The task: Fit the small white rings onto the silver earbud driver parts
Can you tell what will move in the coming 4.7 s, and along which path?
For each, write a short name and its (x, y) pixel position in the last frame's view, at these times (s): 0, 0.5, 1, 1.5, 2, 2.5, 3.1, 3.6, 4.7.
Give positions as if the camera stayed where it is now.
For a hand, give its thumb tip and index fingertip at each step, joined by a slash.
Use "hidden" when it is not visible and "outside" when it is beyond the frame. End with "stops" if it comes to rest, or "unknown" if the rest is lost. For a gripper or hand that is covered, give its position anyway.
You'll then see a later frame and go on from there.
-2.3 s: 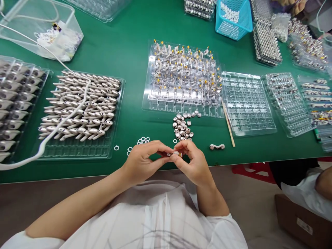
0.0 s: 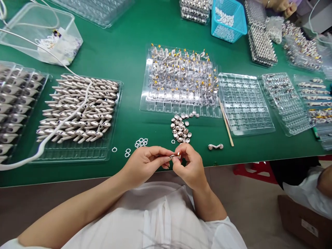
silver earbud stem with yellow flex tab: (175, 156) (176, 155) (177, 153) (175, 159) (171, 154) (172, 151) (170, 150) (170, 150) (173, 150)
round silver earbud driver cap: hidden hidden hidden (174, 165) hidden hidden hidden hidden (174, 156)
left hand: (171, 159)/(175, 157) (173, 159)/(176, 157) (169, 155)/(173, 153) (169, 154)/(171, 149) (173, 158)/(172, 153) (171, 153)/(172, 151) (173, 152)/(173, 150) (175, 152)/(174, 150) (174, 152)/(176, 147)
right hand: (174, 159)/(177, 157) (175, 159)/(177, 157) (178, 158)/(177, 151) (180, 161)/(178, 156) (177, 160)/(179, 154) (178, 156)/(178, 156) (177, 160)/(174, 156) (179, 158)/(175, 153) (181, 154)/(176, 150)

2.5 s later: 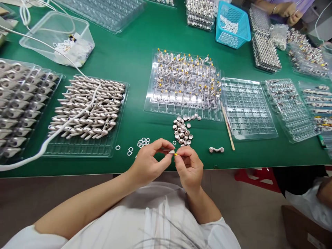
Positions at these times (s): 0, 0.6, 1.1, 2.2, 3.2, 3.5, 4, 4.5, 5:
left hand: (172, 154)/(173, 151) (174, 153)/(174, 150) (176, 152)/(175, 151) (175, 153)/(177, 148) (175, 157)/(177, 156) (176, 157)/(179, 155) (172, 157)/(176, 155) (173, 151)/(174, 151) (176, 148)/(176, 147)

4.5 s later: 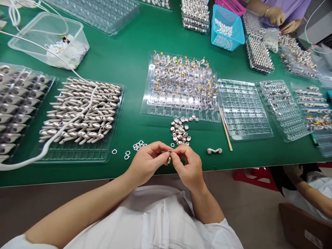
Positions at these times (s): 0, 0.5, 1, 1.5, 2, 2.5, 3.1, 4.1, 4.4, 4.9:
silver earbud stem with yellow flex tab: (170, 157) (172, 152) (174, 157) (173, 157) (171, 158) (171, 157) (174, 160) (174, 165) stops
round silver earbud driver cap: (169, 160) (172, 158) (175, 157) (175, 158) (172, 159) (173, 158) (177, 162) (174, 165) stops
left hand: (172, 153)/(173, 153) (174, 151)/(174, 150) (175, 157)/(178, 155) (173, 159)/(173, 161) (173, 158)/(169, 164) (174, 156)/(168, 164) (172, 165)/(172, 154) (167, 167)/(174, 167) stops
right hand: (173, 157)/(174, 157) (175, 159)/(175, 156) (178, 158)/(176, 154) (178, 159)/(174, 156) (177, 161)/(171, 156) (174, 163)/(171, 154) (174, 165)/(174, 163) (176, 169)/(173, 162) stops

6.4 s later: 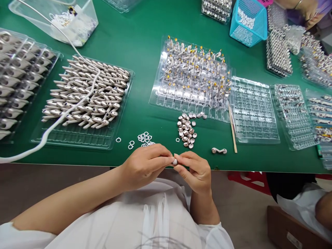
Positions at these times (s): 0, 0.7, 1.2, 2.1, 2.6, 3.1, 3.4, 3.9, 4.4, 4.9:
silver earbud stem with yellow flex tab: (175, 162) (173, 161) (174, 159) (174, 155) (173, 156) (174, 157) (175, 155) (174, 153) (174, 152) (102, 131)
round silver earbud driver cap: (175, 162) (173, 161) hidden hidden hidden hidden hidden hidden (174, 152) (103, 131)
left hand: (168, 160)/(175, 163) (166, 160)/(172, 163) (166, 160)/(178, 159) (168, 158)/(178, 154) (166, 158)/(175, 157) (169, 160)/(177, 159) (170, 159)/(178, 158) (170, 156)/(176, 156) (168, 151)/(176, 149) (98, 133)/(101, 127)
right hand: (177, 167)/(175, 157) (175, 165)/(173, 159) (175, 164)/(171, 160) (175, 163)/(170, 153) (174, 164)/(171, 151) (175, 162)/(172, 153) (175, 161)/(172, 152) (174, 158)/(170, 152) (175, 160)/(172, 146) (175, 156)/(170, 148)

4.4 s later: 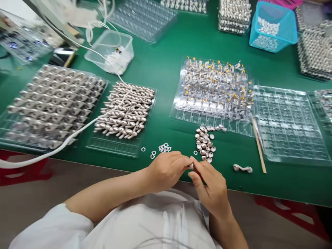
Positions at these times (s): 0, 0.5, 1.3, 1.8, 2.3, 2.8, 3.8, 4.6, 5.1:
silver earbud stem with yellow flex tab: (191, 166) (131, 142) (131, 139) hidden hidden hidden hidden hidden hidden
round silver earbud driver cap: (191, 166) (132, 142) hidden hidden hidden hidden hidden hidden hidden
left hand: (186, 165)/(193, 164) (128, 143)/(131, 138) (135, 139)/(134, 139) (149, 144)/(148, 141) (180, 153)/(181, 150) (182, 147)/(183, 143) (179, 126)/(179, 118) (178, 123)/(177, 116) unknown
right hand: (193, 174)/(190, 160) (193, 170)/(187, 161) (191, 170)/(185, 162) (191, 171)/(185, 163) (211, 175)/(205, 173) (248, 103)/(262, 90) (231, 98)/(234, 95) (232, 97)/(236, 91) (230, 97)/(234, 91)

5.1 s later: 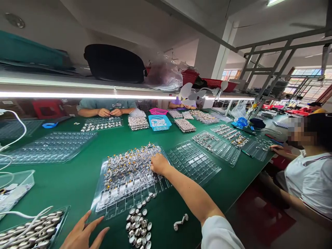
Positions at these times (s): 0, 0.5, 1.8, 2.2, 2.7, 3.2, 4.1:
silver earbud stem with yellow flex tab: hidden hidden (155, 158) (108, 236) outside outside outside
right hand: (150, 165)/(152, 160) (151, 164)/(153, 159) (152, 156)/(153, 155) (120, 238)/(114, 236) outside outside outside

